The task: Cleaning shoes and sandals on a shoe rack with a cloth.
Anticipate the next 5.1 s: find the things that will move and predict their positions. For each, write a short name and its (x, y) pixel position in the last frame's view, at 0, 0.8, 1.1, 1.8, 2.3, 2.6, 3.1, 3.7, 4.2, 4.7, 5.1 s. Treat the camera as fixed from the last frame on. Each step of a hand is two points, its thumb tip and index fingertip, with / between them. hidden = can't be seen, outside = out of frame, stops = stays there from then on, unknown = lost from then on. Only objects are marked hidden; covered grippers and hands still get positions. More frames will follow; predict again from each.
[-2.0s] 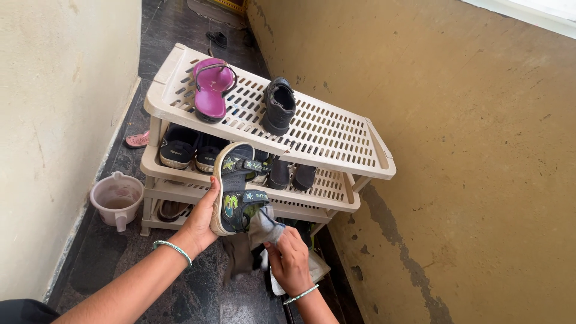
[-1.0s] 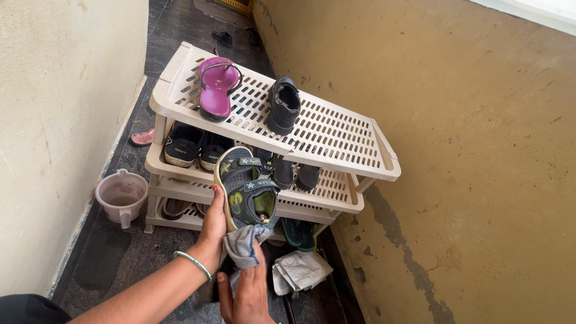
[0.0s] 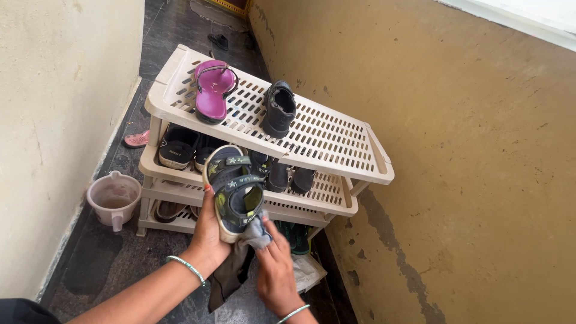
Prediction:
navy and green child's sandal: (234, 193) (249, 199) (252, 199) (270, 208) (254, 201) (266, 211) (250, 200) (249, 217) (255, 232) (259, 243) (261, 250)
grey cleaning cloth: (239, 258) (231, 286) (230, 273) (223, 282) (225, 278) (227, 291) (223, 279) (304, 259) (278, 247) (266, 260) (269, 279)
left hand: (207, 186)/(237, 186) (224, 191)/(250, 200) (230, 183)/(251, 199) (249, 194)/(266, 214) (227, 187)/(255, 200) (241, 199)/(259, 220) (225, 187)/(247, 199) (230, 197)/(252, 211) (241, 211)/(253, 232) (253, 225)/(255, 243) (259, 237)/(251, 256)
right hand: (264, 252)/(257, 231) (238, 265)/(251, 252) (247, 258)/(242, 242) (244, 266)/(249, 268) (250, 264)/(244, 248) (247, 266)/(249, 267) (249, 266)/(244, 250) (319, 240)/(322, 225) (285, 252)/(299, 226) (276, 249)/(279, 233) (276, 248)/(305, 211)

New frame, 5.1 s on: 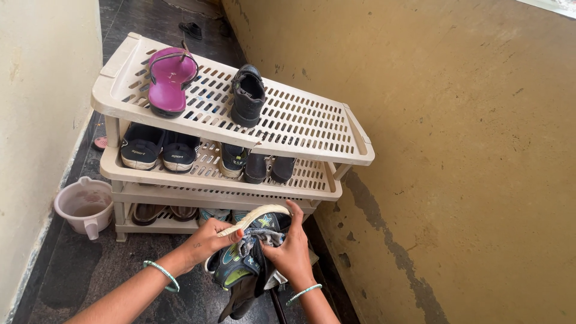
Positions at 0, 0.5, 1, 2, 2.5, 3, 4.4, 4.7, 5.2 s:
navy and green child's sandal: (246, 245) (243, 246) (236, 238) (246, 240) (256, 240) stops
grey cleaning cloth: (254, 274) (256, 281) (242, 278) (242, 292) (252, 293) (240, 301) (242, 309) (247, 304) (241, 301)
left hand: (242, 232)/(236, 252) (245, 248)/(246, 240) (234, 241)/(234, 236) (249, 239)/(234, 240) (258, 243)/(239, 247) (256, 234)/(239, 245) (256, 245)/(239, 253) (256, 238)/(238, 247) (255, 244)/(240, 248)
right hand: (259, 242)/(288, 202) (252, 243)/(280, 207) (250, 233)/(275, 203) (255, 240)/(271, 220) (271, 227)/(283, 213) (259, 237)/(268, 227) (264, 237)/(254, 240) (255, 245)/(258, 236) (272, 235)/(265, 234)

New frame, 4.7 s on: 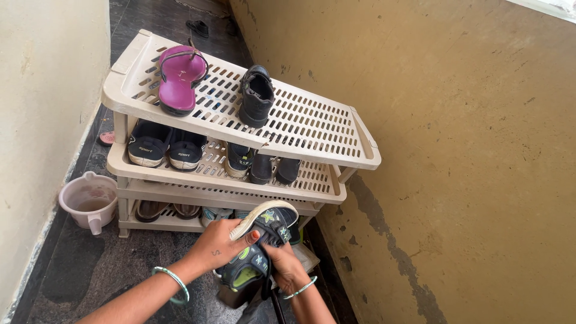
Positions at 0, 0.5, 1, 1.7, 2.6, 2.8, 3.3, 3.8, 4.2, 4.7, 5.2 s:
navy and green child's sandal: (258, 243) (260, 242) (260, 242) (258, 237) (228, 225) (235, 233) (237, 262) (255, 252) (281, 245) (260, 213) (257, 206)
grey cleaning cloth: (249, 301) (243, 297) (256, 289) (246, 298) (308, 274) (301, 245) (265, 234) (287, 227) (307, 255) (313, 236) (247, 226)
left hand: (260, 235)/(242, 244) (260, 241)/(244, 245) (262, 234)/(244, 238) (252, 229)/(241, 246) (210, 203)/(220, 226) (220, 210)/(216, 238) (241, 250)/(233, 254) (244, 236)/(252, 238) (263, 299)/(279, 234) (244, 214)/(244, 210) (229, 205)/(233, 200)
right hand: (258, 242)/(261, 233) (276, 232)/(268, 231) (260, 245)/(269, 229) (277, 229)/(271, 228) (294, 244)/(318, 231) (317, 204)/(317, 205) (266, 242)/(268, 208) (284, 219)/(292, 204) (316, 207)/(323, 213) (351, 209)/(338, 203) (253, 242)/(250, 218)

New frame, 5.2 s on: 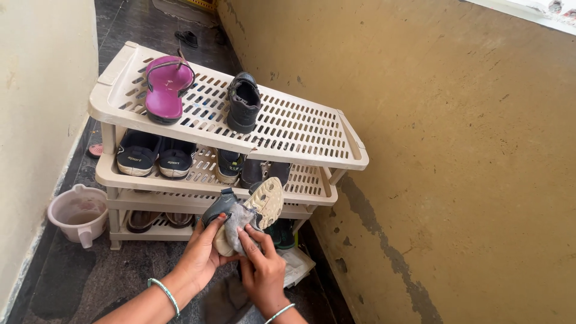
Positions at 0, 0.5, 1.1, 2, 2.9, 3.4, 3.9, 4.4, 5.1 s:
navy and green child's sandal: (248, 216) (248, 225) (254, 227) (255, 227) (276, 240) (266, 254) (262, 248) (252, 238) (248, 240)
grey cleaning cloth: (238, 236) (276, 227) (281, 254) (292, 235) (282, 282) (294, 200) (300, 228) (273, 267) (272, 270)
left hand: (220, 215)/(223, 211) (232, 222)/(233, 215) (231, 222)/(234, 214) (235, 227)/(236, 208) (265, 269)/(269, 235) (243, 227)/(248, 239) (256, 252)/(244, 244) (247, 243)/(234, 234) (245, 242)/(232, 232)
right hand: (245, 252)/(240, 228) (274, 227)/(269, 222) (300, 218)/(302, 203) (294, 222)/(298, 210) (309, 216)/(297, 214) (302, 213)/(292, 214) (320, 215)/(316, 207) (293, 211)/(296, 203) (282, 217)/(285, 207)

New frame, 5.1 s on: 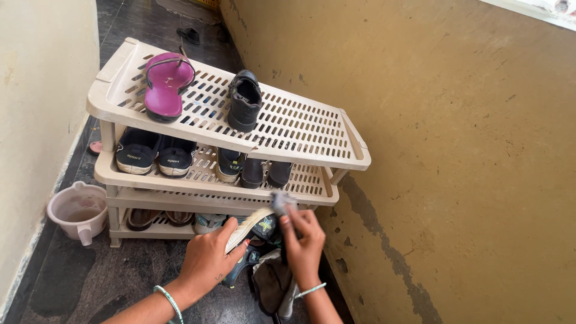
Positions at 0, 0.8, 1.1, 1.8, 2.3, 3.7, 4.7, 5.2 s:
navy and green child's sandal: (250, 239) (259, 230) (266, 240) (283, 242) (292, 236) (271, 241) (280, 253) (271, 250)
grey cleaning cloth: (275, 270) (254, 289) (238, 294) (240, 300) (217, 228) (204, 237) (272, 255) (252, 248)
left hand: (247, 241)/(234, 232) (233, 216)/(248, 221) (245, 225)/(258, 229) (254, 274)/(251, 264) (221, 200)/(223, 191) (253, 253)/(262, 248) (239, 273)/(267, 270) (245, 270)/(248, 249)
right hand: (284, 217)/(288, 206) (296, 216)/(275, 216) (290, 225)/(266, 229) (299, 223)/(287, 220) (301, 227)/(283, 214) (295, 222)/(272, 218) (300, 228)/(285, 210) (293, 225)/(277, 216)

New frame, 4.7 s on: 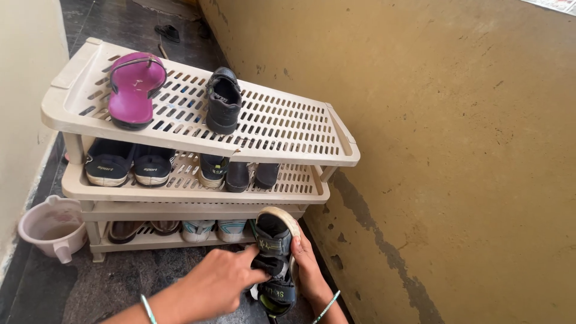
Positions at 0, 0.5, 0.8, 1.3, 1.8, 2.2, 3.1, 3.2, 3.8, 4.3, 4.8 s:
navy and green child's sandal: (276, 263) (267, 258) (260, 249) (258, 251) (277, 246) (271, 243) (243, 282) (237, 286) (245, 276) (255, 265) (267, 255)
grey cleaning cloth: (268, 265) (247, 259) (238, 246) (223, 314) (239, 290) (207, 256) (242, 227) (239, 229) (237, 211) (213, 234) (227, 218)
left hand: (234, 287)/(263, 282) (240, 283)/(242, 260) (233, 280)/(237, 257) (236, 281)/(239, 275) (255, 270)/(270, 258) (232, 238)/(252, 214) (265, 230)/(248, 220) (257, 215)/(242, 220) (259, 229)/(240, 175) (215, 176)/(232, 190) (243, 225)/(250, 214)
right hand: (296, 235)/(280, 216) (289, 231)/(272, 222) (277, 227)/(264, 208) (271, 230)/(262, 211) (299, 221)/(277, 217) (297, 214)/(275, 212) (263, 247)/(241, 241) (260, 254)/(238, 240) (265, 236)/(248, 222) (281, 229)/(244, 240) (295, 224)/(254, 234)

